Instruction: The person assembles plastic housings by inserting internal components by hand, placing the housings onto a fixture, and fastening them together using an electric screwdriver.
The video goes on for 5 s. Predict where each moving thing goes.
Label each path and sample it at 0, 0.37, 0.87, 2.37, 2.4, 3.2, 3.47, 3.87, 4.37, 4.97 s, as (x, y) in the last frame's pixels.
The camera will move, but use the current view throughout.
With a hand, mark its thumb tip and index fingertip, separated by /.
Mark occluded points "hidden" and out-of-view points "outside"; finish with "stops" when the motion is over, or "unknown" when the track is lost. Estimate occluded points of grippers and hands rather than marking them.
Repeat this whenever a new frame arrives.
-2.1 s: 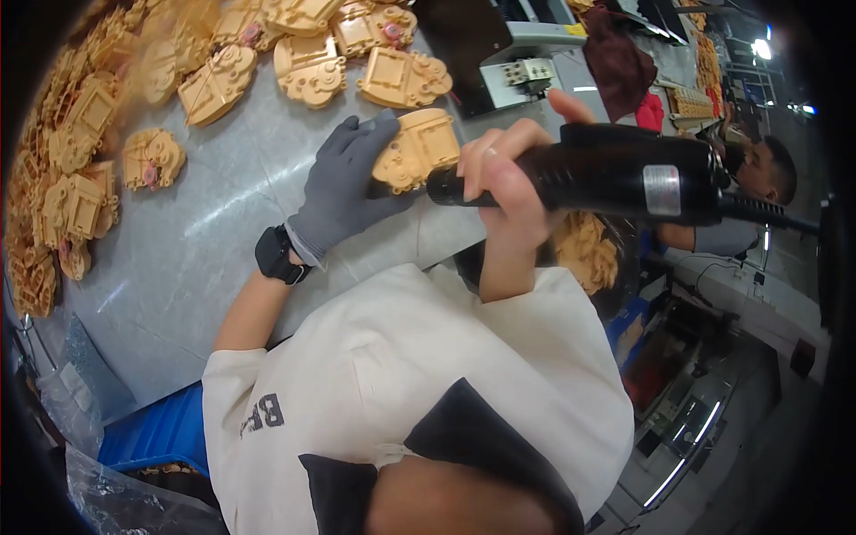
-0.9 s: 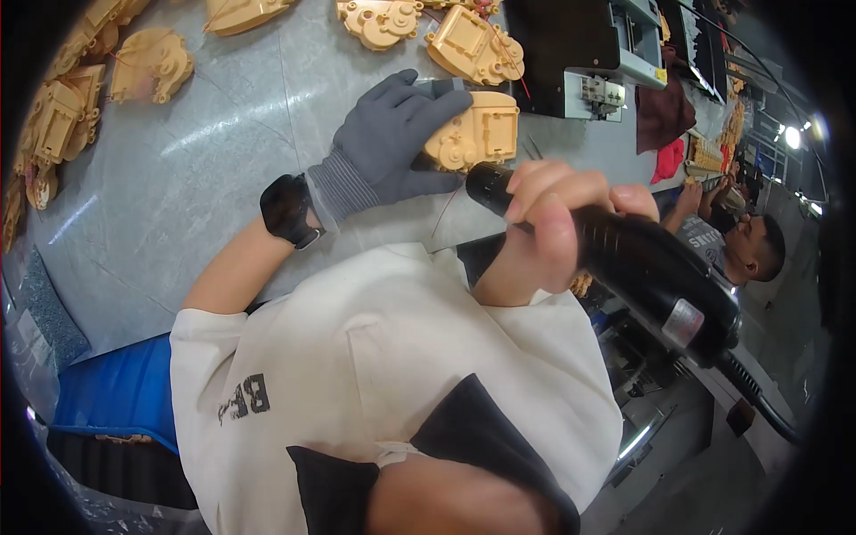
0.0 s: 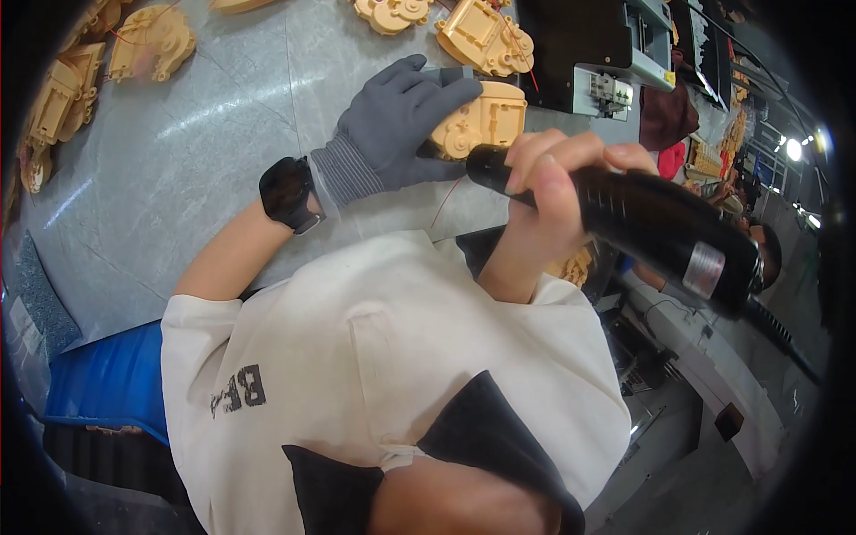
black electric screwdriver: (622, 217) (689, 271) (679, 245) (644, 69) (647, 65) (654, 221) (647, 196) (669, 206) (651, 185) (578, 191)
left hand: (458, 158)/(478, 83) (450, 159)/(467, 84) (436, 162)/(456, 77) (450, 160)/(457, 64) (450, 160)/(457, 62) (406, 151)/(448, 70) unknown
right hand: (537, 164)/(625, 139) (691, 224)/(720, 215) (659, 197)/(702, 186) (524, 29)/(588, 7) (532, 26)/(592, 4) (663, 213)/(693, 186) (646, 190)/(672, 154) (664, 188)/(689, 148) (636, 162)/(661, 124) (548, 163)/(579, 143)

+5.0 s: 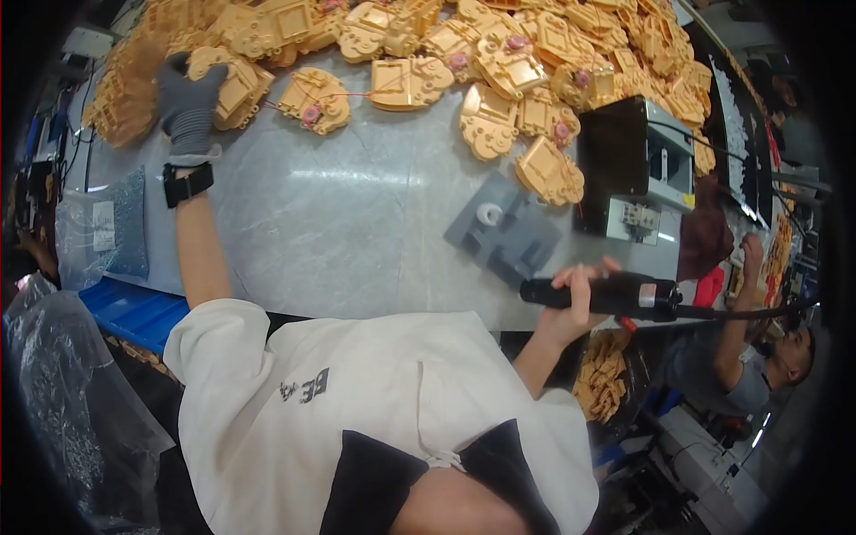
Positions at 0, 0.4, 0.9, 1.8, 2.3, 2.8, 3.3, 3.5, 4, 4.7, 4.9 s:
black electric screwdriver: (602, 294) (618, 269) (623, 276) (633, 299) (717, 243) (650, 324) (642, 305) (643, 299) (636, 297) (705, 247) (675, 316)
yellow plastic housing: (230, 87) (504, 212) (511, 205) (526, 222) (509, 234) (521, 227) (522, 229) stops
left hand: (215, 68)/(176, 62) (505, 211)/(475, 174) (512, 202)/(487, 171) (528, 241)/(547, 176) (484, 263)/(507, 206) (495, 258)/(510, 202) (494, 261)/(511, 207) (495, 261)/(511, 207) (495, 264)/(513, 207) (492, 265)/(511, 204) (486, 261)/(516, 208)
right hand: (580, 270)/(607, 257) (589, 240)/(615, 230) (600, 249)/(623, 240) (626, 271)/(651, 265) (693, 212)/(715, 214) (620, 284)/(683, 269) (606, 265)/(661, 246) (605, 262)/(658, 244) (596, 256)/(652, 249) (699, 211)/(724, 220) (664, 277)/(702, 273)

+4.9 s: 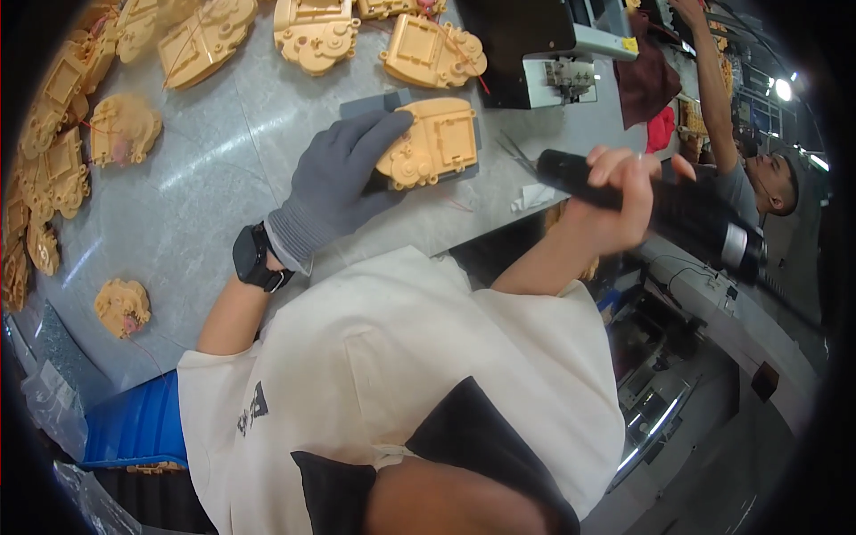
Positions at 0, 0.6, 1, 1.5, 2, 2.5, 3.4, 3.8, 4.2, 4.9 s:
black electric screwdriver: (655, 207) (573, 262) (562, 248) (571, 247) (542, 247) (562, 232) (674, 174) (641, 162) (600, 113) (571, 98)
right hand: (632, 161)/(679, 148) (495, 238)/(580, 177) (448, 209)/(532, 176) (515, 223)/(606, 170) (454, 216)/(518, 170) (448, 188)/(509, 150) (651, 126)/(680, 119) (594, 126)/(651, 63) (511, 72)/(578, 20) (470, 57)/(546, 21)

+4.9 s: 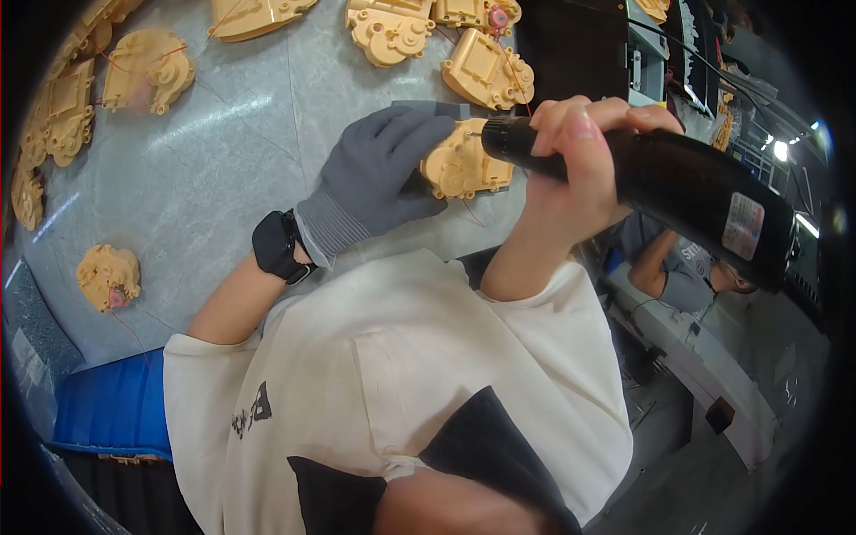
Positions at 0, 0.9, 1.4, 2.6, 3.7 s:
black electric screwdriver: (642, 174) (639, 273) (623, 277) (619, 224) (594, 204)
yellow plastic housing: (468, 158) (470, 157) (437, 166) hidden hidden
yellow plastic housing: (108, 277) (108, 277) (108, 277) (108, 277) (450, 175)
left hand: (434, 195)/(448, 122) (453, 197)/(455, 112) (434, 159)/(408, 95) unknown
right hand: (574, 111)/(640, 103) (644, 254)/(679, 231) (620, 259)/(652, 240) (618, 212)/(635, 192) (581, 177)/(599, 162)

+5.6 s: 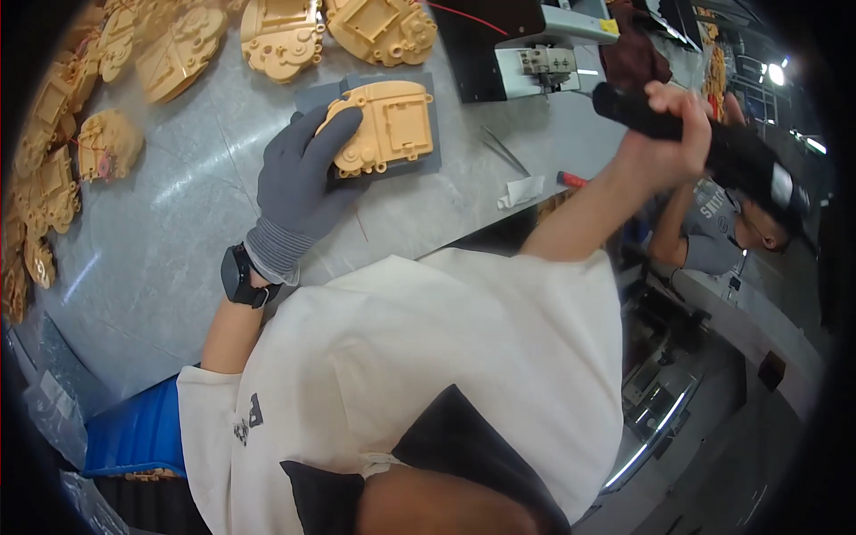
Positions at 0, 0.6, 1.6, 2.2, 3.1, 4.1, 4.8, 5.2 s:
black electric screwdriver: (702, 144) (671, 190) (606, 194) (582, 218) (673, 227) (674, 109) (534, 288) (502, 262)
yellow plastic housing: (379, 128) (396, 125) (384, 139) (391, 144) (388, 149) (390, 142) stops
left hand: (357, 176)/(357, 113) (416, 161)/(372, 17) (368, 190)/(381, 127) (377, 187)/(385, 132) (372, 192)/(364, 119) (374, 194)/(354, 115) (373, 189)/(361, 111) (375, 199)/(364, 113)
right hand: (678, 99)/(702, 88) (660, 151)/(691, 137) (564, 166)/(635, 114) (529, 186)/(601, 126) (669, 180)/(693, 146) (635, 58)/(668, 59) (451, 252)/(560, 178) (405, 225)/(493, 155)

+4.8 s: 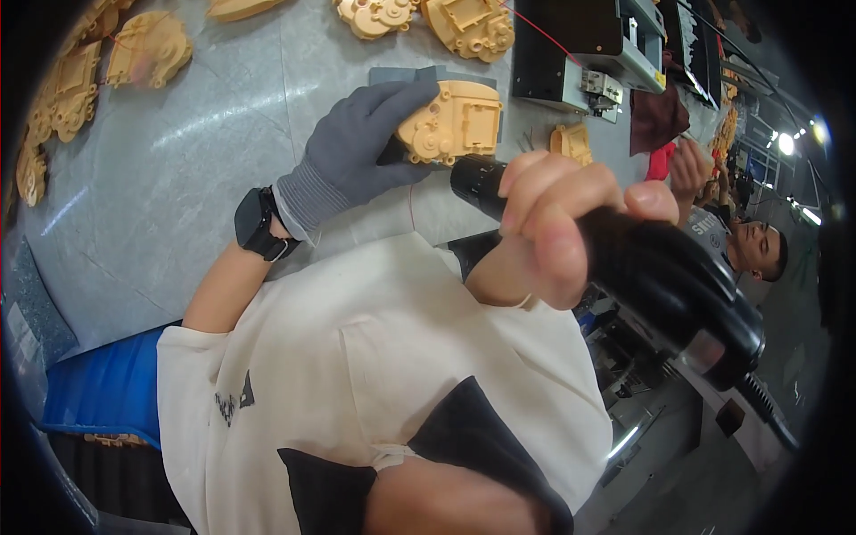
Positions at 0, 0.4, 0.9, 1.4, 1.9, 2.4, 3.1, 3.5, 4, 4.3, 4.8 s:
black electric screwdriver: (618, 261) (597, 236) (584, 214) (711, 185) (657, 211) (626, 91) (626, 111) (643, 226) (621, 196) (615, 183) (592, 162)
yellow plastic housing: (451, 123) (449, 121) (452, 119) (444, 124) (444, 119) (445, 121) (445, 120) (475, 125) (190, 50) hidden hidden
left hand: (418, 163)/(431, 85) (417, 173)/(430, 87) (421, 166)/(435, 86) (416, 164)/(429, 95) (418, 159)/(420, 88) (417, 163)/(413, 93) (421, 170)/(412, 94) (452, 92)/(449, 56) (139, 77)/(193, 42) unknown
right hand: (540, 224)/(655, 178) (500, 192)/(608, 149) (473, 178)/(568, 136) (700, 147)/(689, 154) (634, 151)/(687, 135) (538, 27)/(610, 24) (616, 89)/(651, 67) (659, 207)/(679, 200) (622, 177)/(640, 157) (609, 163)/(630, 139) (577, 143)/(600, 117)

